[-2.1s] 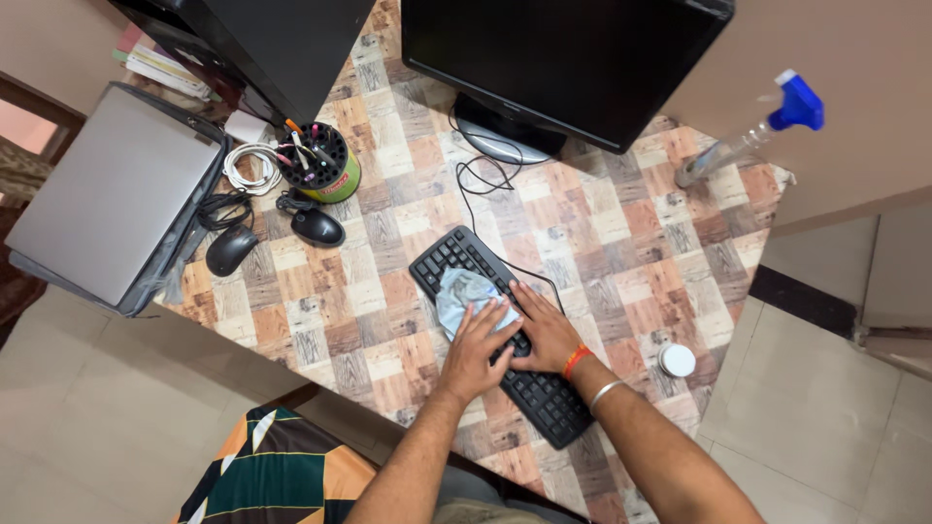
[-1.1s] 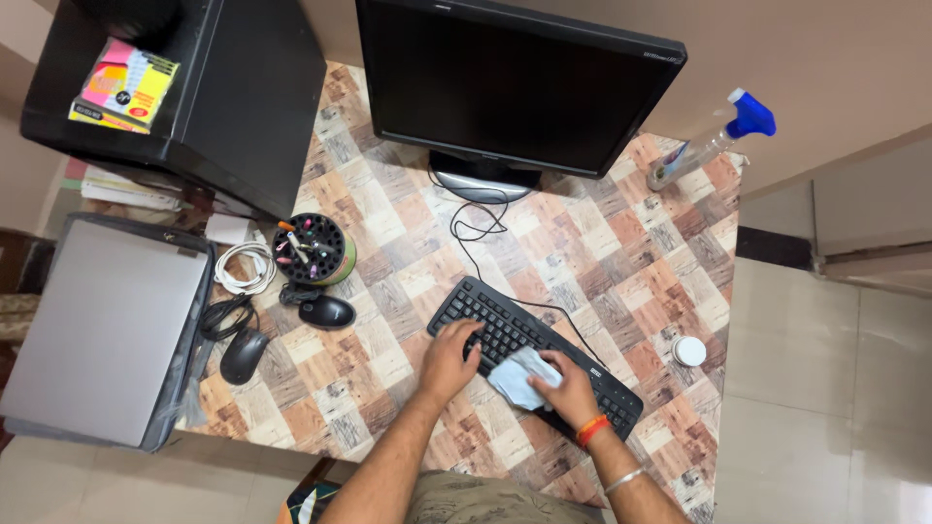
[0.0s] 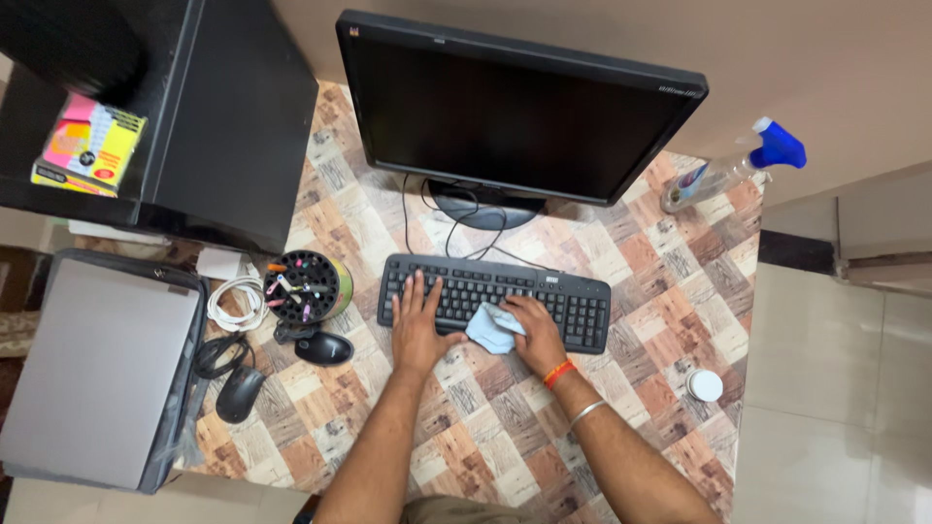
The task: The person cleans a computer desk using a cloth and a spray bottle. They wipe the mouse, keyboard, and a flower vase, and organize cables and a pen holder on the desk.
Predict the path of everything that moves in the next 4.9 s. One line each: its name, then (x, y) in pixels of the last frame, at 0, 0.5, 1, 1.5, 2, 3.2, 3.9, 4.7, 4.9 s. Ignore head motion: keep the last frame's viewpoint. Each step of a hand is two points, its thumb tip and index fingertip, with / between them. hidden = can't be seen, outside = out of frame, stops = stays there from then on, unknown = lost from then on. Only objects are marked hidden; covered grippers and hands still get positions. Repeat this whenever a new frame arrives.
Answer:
light blue cloth: (492, 327) (482, 335) (470, 372) (474, 378) stops
round pen holder with pens: (309, 287) (309, 287) (309, 287) (309, 287) (323, 277) (659, 267) (733, 243) (767, 239) (767, 239)
clear spray bottle with blue nozzle: (724, 170) (724, 170) (724, 170) (724, 170) (724, 170) (724, 170) (724, 170) (733, 197) (704, 232)
left hand: (466, 341)/(438, 276) (460, 345)/(451, 304) (427, 366)/(422, 340) (328, 319)/(277, 305) (342, 315)/(299, 288) (644, 304)/(613, 252) (718, 274)/(689, 236) (741, 212)/(736, 181) (712, 248)/(702, 212)
right hand: (521, 333)/(503, 305) (501, 338)/(498, 317) (482, 367)/(487, 340) (426, 344)/(428, 304) (363, 304)/(378, 255) (654, 300)/(687, 277) (725, 274)/(751, 254) (740, 225)/(776, 190) (701, 258)/(730, 225)

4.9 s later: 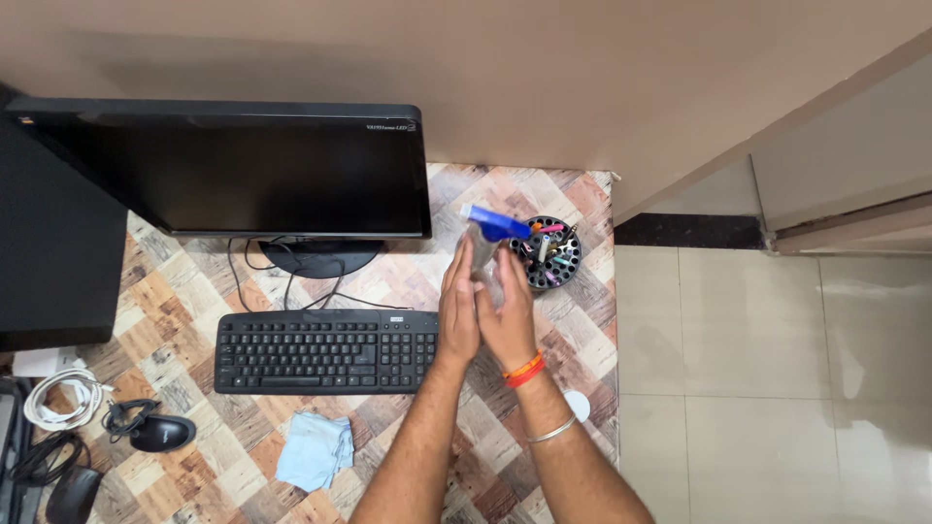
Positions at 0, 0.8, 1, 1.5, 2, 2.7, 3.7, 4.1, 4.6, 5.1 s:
round pen holder with pens: (545, 255) (542, 253) (543, 224) (524, 186) stops
clear spray bottle with blue nozzle: (488, 256) (465, 250) stops
glossy black wired mouse: (162, 432) (162, 432) (162, 432) (162, 432) (162, 432) (162, 432) (168, 417) (265, 383) (429, 361) (507, 341)
left hand: (463, 278)/(466, 240) (532, 309)/(505, 269) (538, 274)/(506, 236) (528, 268)/(508, 231) (415, 358)/(414, 327) (146, 455)/(139, 417) (132, 435)/(152, 404) (216, 405)/(243, 364) (382, 379)/(403, 341) (482, 338)/(494, 319)
right hand: (482, 284)/(504, 245) (554, 291)/(579, 272) (548, 263)/(570, 238) (533, 250)/(555, 230) (465, 341)/(471, 314) (245, 406)/(259, 343) (180, 444)/(158, 395) (265, 411)/(276, 358) (419, 384)/(448, 344) (506, 344)/(525, 319)

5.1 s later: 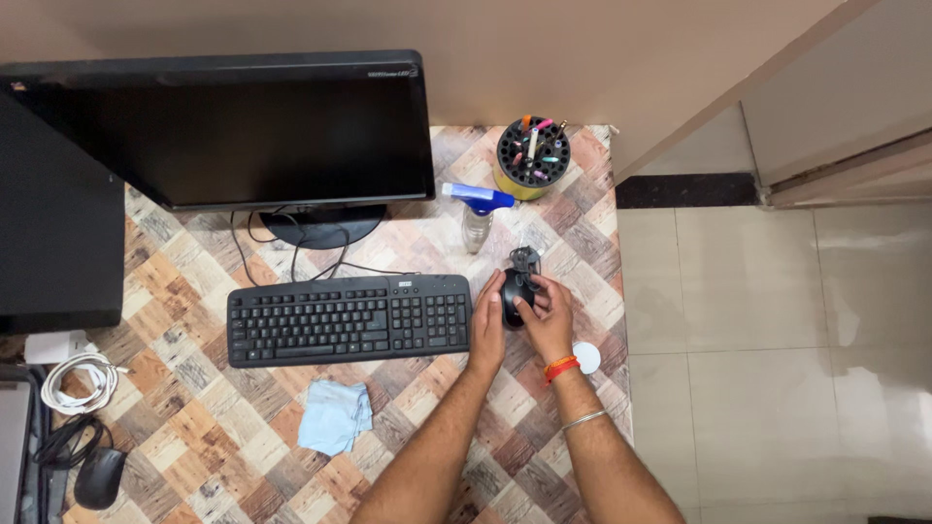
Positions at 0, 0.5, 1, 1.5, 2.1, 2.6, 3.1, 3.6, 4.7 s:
glossy black wired mouse: (517, 297) (517, 283) (526, 262) (498, 247) stops
matte black wired mouse: (99, 477) (99, 477) (99, 477) (99, 477) (99, 477) (124, 459) (112, 455) (128, 455) (56, 431)
left hand: (492, 294)/(502, 276) (493, 280)/(501, 262) (506, 261)/(511, 240) (407, 299)/(412, 267) (214, 418)/(198, 397) (154, 459)/(86, 470) (104, 463)/(53, 469) (101, 467)/(64, 436) (21, 466)/outside
right hand: (515, 301)/(533, 275) (520, 291)/(534, 265) (528, 269)/(546, 241) (455, 305)/(471, 262) (276, 396)/(272, 342) (200, 453)/(194, 402) (195, 458)/(197, 407) (155, 480)/(157, 410) (115, 419)/(118, 382)

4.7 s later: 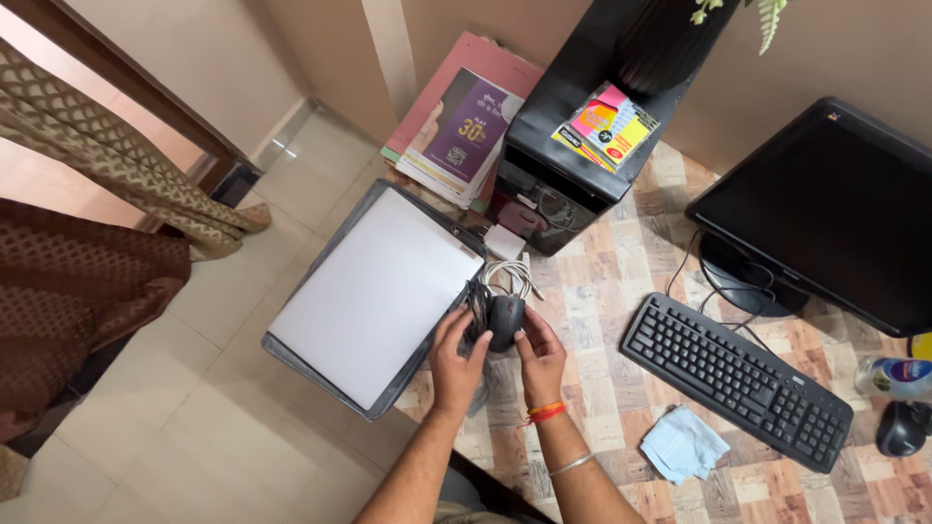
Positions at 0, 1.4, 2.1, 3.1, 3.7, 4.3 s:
matte black wired mouse: (504, 320) (450, 180) (464, 167) stops
white charger plug: (504, 243) (504, 243) (504, 243) (512, 287) (540, 302) (588, 250)
left hand: (486, 333)/(470, 312) (426, 189)/(430, 169) (440, 212)/(443, 192) (493, 300)/(503, 274) (520, 322)/(524, 294) (559, 281)/(577, 250)
right hand: (516, 335)/(527, 308) (462, 214)/(481, 199) (451, 237)/(460, 213) (499, 314)/(528, 299) (526, 324)/(545, 306) (569, 286)/(589, 264)

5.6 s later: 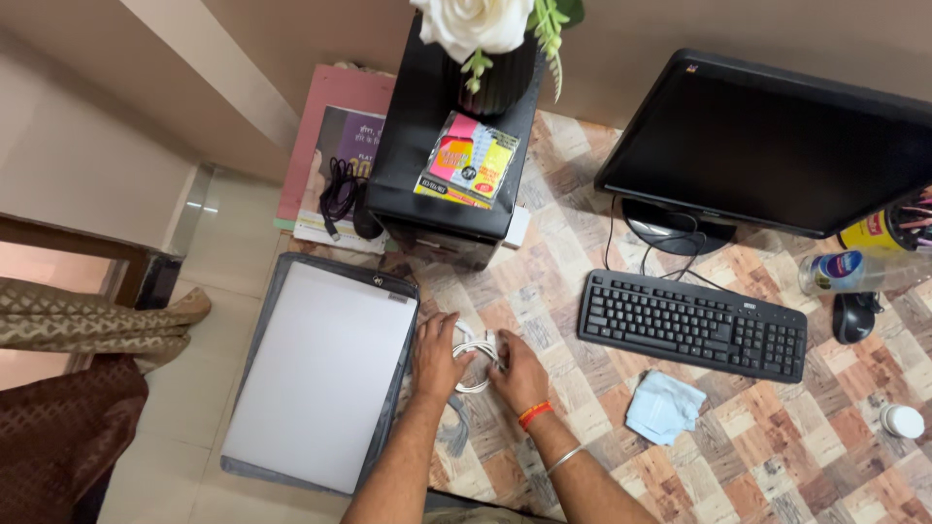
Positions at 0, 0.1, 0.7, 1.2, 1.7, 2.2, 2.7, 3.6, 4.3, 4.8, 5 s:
larger coiled white cable: (475, 365) (480, 366) (510, 346) (559, 244) stops
smaller coiled white cable: (465, 341) (467, 342) (480, 330) (507, 312) (527, 273) (551, 228) (566, 243) stops
left hand: (474, 356)/(457, 314) (477, 356)/(458, 315) (465, 335)/(461, 317) (486, 319)/(483, 299) (505, 293)/(498, 277) (531, 267)/(524, 244) (487, 321)/(490, 294) (481, 258)/(466, 214) (511, 248)/(516, 222) (549, 337)/(547, 315) (529, 302)/(488, 249)
right hand: (490, 366)/(503, 329) (499, 367)/(509, 332) (533, 342)/(533, 327) (569, 265)/(580, 255) (549, 273)/(573, 260) (548, 264)/(561, 242) (520, 327)/(523, 304) (520, 268)/(536, 234) (533, 291)/(554, 265) (548, 348)/(564, 312) (561, 317)/(598, 256)

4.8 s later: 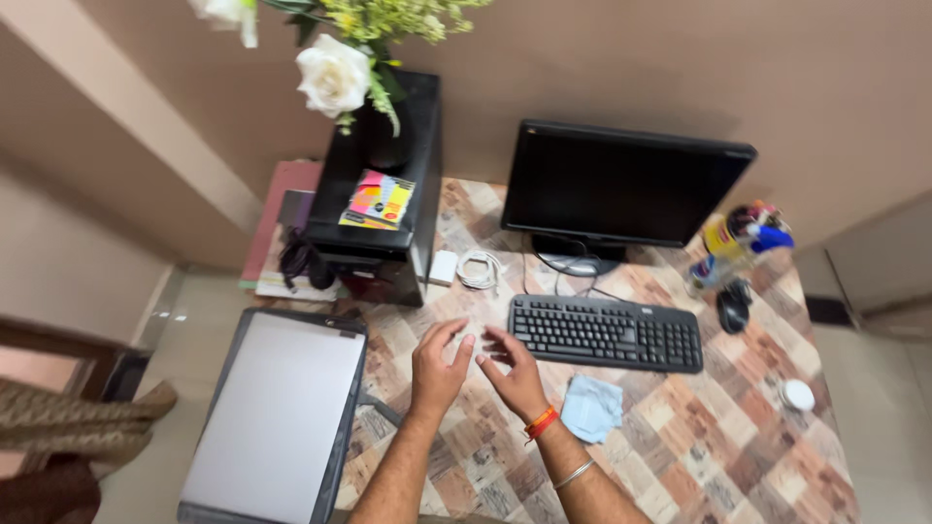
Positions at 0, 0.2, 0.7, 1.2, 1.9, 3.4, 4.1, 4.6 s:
light blue cloth: (591, 408) (591, 408) (591, 408) (591, 408) (591, 408) (591, 408) (583, 399) (598, 449)
black ribbed vase with flowers: (382, 141) (382, 141) (382, 141) (409, 146) (527, 300) (633, 395) (558, 427) (567, 410)
left hand: (469, 338)/(464, 321) (441, 304)/(407, 269) (414, 208)/(366, 176) (419, 190)/(383, 147) (527, 342)/(495, 292) (625, 417)/(595, 385) (559, 437)/(531, 423) (560, 425)/(529, 404)
right hand: (479, 360)/(488, 328) (476, 322)/(496, 271) (413, 212)/(440, 160) (424, 189)/(450, 137) (532, 348)/(551, 303) (645, 432)/(635, 397) (586, 430)/(574, 404) (610, 465)/(588, 444)

